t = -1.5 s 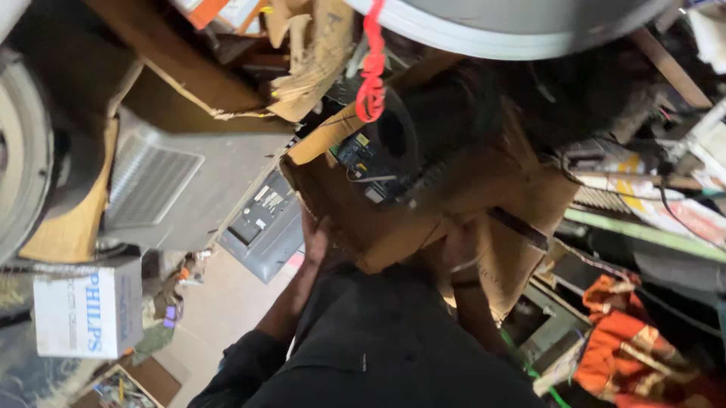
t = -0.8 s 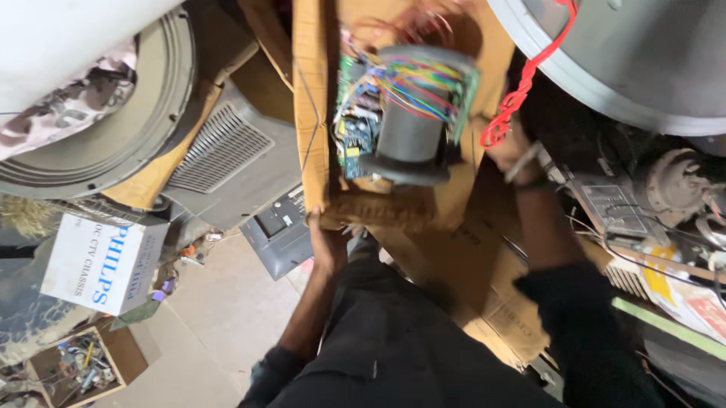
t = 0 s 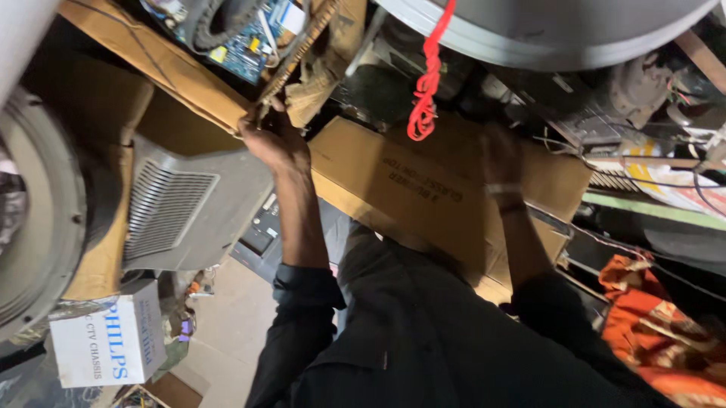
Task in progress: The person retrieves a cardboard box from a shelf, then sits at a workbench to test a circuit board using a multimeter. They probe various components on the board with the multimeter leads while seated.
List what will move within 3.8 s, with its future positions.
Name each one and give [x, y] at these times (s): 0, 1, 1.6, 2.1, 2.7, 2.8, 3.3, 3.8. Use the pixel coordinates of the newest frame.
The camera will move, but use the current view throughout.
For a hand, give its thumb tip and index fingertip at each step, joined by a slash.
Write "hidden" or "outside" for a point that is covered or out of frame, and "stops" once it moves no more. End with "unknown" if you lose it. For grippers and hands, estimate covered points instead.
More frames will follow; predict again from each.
open cardboard box of electronic parts: [216, 45] outside stops
large taped cooktop carton: [442, 187] [447, 125] [418, 100] [423, 106] [335, 87] [324, 63] [204, 1] [204, 1]
flat green circuit board: hidden hidden hidden [255, 108] [177, 152] [180, 151] [251, 83] [300, 12]
left hand: [244, 110]/[252, 101] [336, 40]/[340, 27] [284, 35]/[289, 25] [240, 127]/[243, 116] [191, 182]/[188, 176] [196, 181]/[189, 178] [226, 141]/[221, 128] [215, 93]/[206, 67]
right hand: [483, 134]/[490, 122] [542, 175]/[537, 158] [485, 176]/[491, 160] [472, 118]/[468, 105] [396, 61]/[385, 49] [385, 45]/[375, 31] [318, 49]/[298, 64] [375, 29]/[363, 16]

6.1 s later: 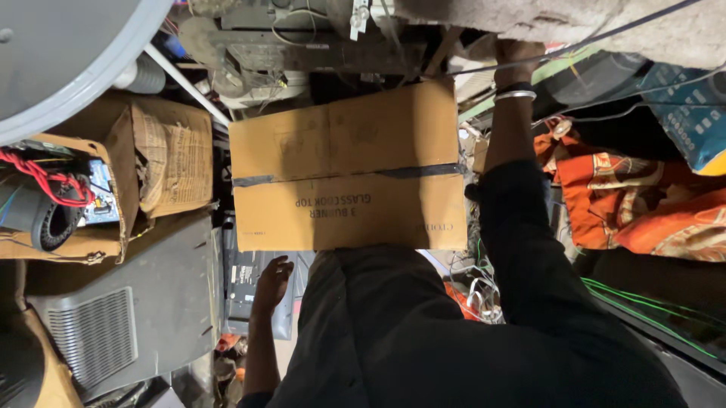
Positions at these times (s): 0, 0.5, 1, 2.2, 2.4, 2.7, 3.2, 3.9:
large taped cooktop carton: [349, 172] [349, 172] [349, 172] [477, 294] [470, 302] [450, 295] [456, 321] [356, 279]
flat green circuit board: [499, 40] [608, 70] [683, 154] hidden hidden hidden hidden hidden
left hand: [290, 269]/[288, 258] [299, 257]/[296, 247] [323, 290]/[319, 280] [429, 333]/[422, 321] [410, 303]/[399, 315] [390, 300]/[396, 315] [402, 286]/[416, 298] [304, 262]/[305, 260]
right hand: outside [650, 24]/[612, 29] [574, 156]/[566, 146] [569, 390]/[536, 374] [569, 383]/[536, 370] [571, 352]/[540, 351] [571, 398]/[539, 395] [458, 335]/[448, 319]

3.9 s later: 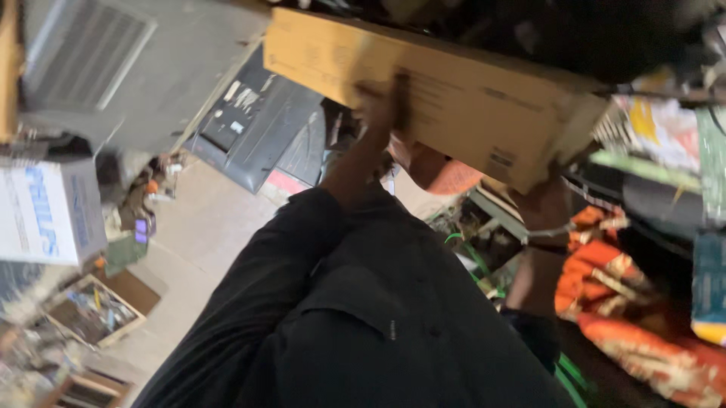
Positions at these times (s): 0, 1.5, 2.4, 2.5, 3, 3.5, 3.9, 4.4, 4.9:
large taped cooktop carton: [437, 96] outside [447, 112] [430, 129] [432, 152] [482, 191] [507, 184] stops
reddish plastic stool: [442, 170] [516, 97] [441, 263] [421, 276] [361, 320] [366, 337] [371, 332] [375, 334] [369, 337]
left hand: [380, 62]/[371, 69] [340, 13]/[318, 22] [455, 135]/[419, 128] [453, 153]/[412, 137] [464, 209]/[431, 198] [477, 277]/[472, 265] [496, 358]/[501, 357] [501, 338]/[515, 340] [486, 327]/[499, 325]
right hand: [543, 173]/[530, 157] [497, 27]/[483, 43] [416, 260]/[425, 260] [401, 273]/[406, 274] [360, 305]/[352, 305] [372, 328]/[356, 321] [371, 321]/[357, 317] [380, 320]/[370, 315] [385, 339]/[380, 334]

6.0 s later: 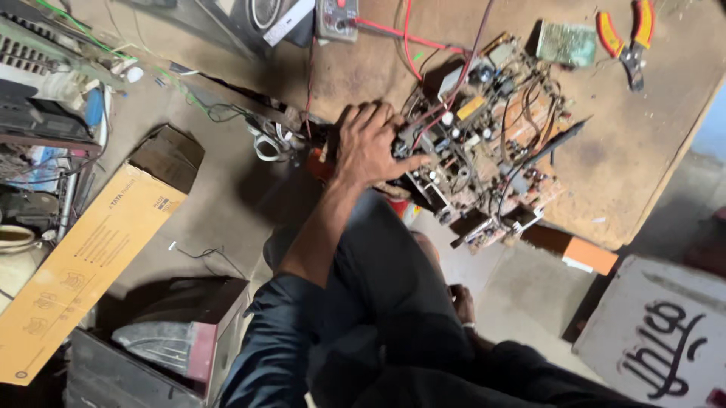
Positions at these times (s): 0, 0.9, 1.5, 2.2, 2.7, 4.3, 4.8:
black multimeter probe: [556, 142] [556, 142] [590, 130] [449, 35] [472, 22] hidden [521, 37]
large brown circuit board with components: [488, 142] [488, 142] [488, 142] [488, 142] [488, 142] [440, 154] [447, 141]
left hand: [430, 158]/[395, 118] [404, 186]/[371, 159] [421, 189]/[380, 179] [331, 82]/[339, 49] [259, 117]/[287, 63] [341, 109]/[342, 84] [386, 116]/[375, 79]
right hand: [440, 276]/[446, 277] [559, 205]/[557, 187] [617, 115]/[619, 109] [443, 14]/[419, 26] [434, 33]/[431, 36] [490, 66]/[486, 74] [484, 63]/[474, 66]

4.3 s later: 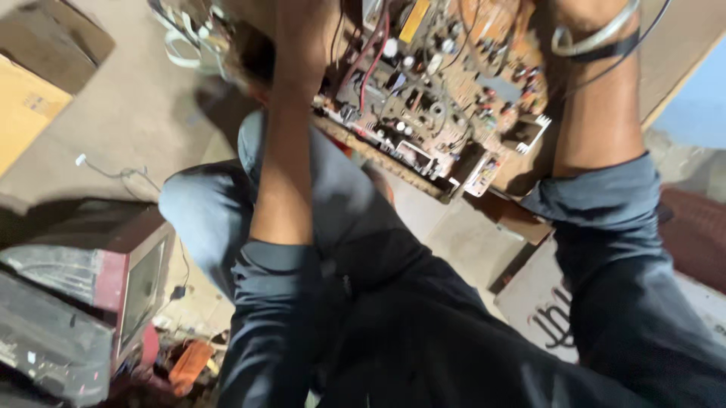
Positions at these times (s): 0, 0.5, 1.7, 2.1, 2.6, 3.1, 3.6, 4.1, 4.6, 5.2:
large brown circuit board with components: [437, 91] [430, 79] [429, 84] [383, 73] [429, 84] [435, 80] [433, 79] [440, 78] [438, 75] [437, 70]
left hand: outside [384, 11]/outside outside [381, 5]/outside [387, 5]/outside [398, 3]/outside [381, 4]/outside [390, 2]/outside stops
right hand: outside outside [500, 8]/[486, 4] [499, 10]/[497, 7] [508, 12]/[494, 3] [508, 12]/[494, 7] [509, 18]/[493, 16] [499, 3]/[490, 1] [515, 6]/outside [512, 16]/[494, 7]

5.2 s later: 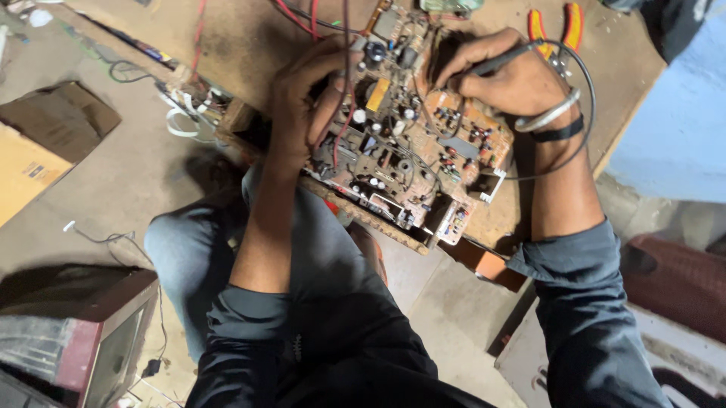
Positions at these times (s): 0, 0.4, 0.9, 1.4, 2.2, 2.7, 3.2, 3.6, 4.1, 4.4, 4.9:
black multimeter probe: [490, 63] [498, 62] [498, 58] [514, 46] [507, 57] [508, 53] [500, 74] [497, 71] [513, 56] [507, 59] [502, 57]
large brown circuit board with components: [411, 130] [418, 127] [418, 128] [417, 124] [422, 130] [424, 125] [427, 138] [427, 133] [424, 130] stops
left hand: [346, 79]/[353, 55] [350, 79]/[356, 52] [348, 81]/[355, 54] [347, 82]/[355, 57] [348, 85]/[356, 60] [349, 82]/[356, 57] [359, 86]/[358, 58] [358, 85]/[356, 54] [349, 83]/[352, 51] stops
right hand: [462, 90]/[446, 83] [468, 88]/[450, 80] [467, 88]/[451, 79] [475, 74]/[463, 69] [467, 79]/[460, 72] [468, 79]/[462, 70] [466, 83]/[469, 79] [470, 83]/[468, 76] [482, 74]/[474, 67] [470, 80]/[467, 74] [466, 75]/[465, 71]

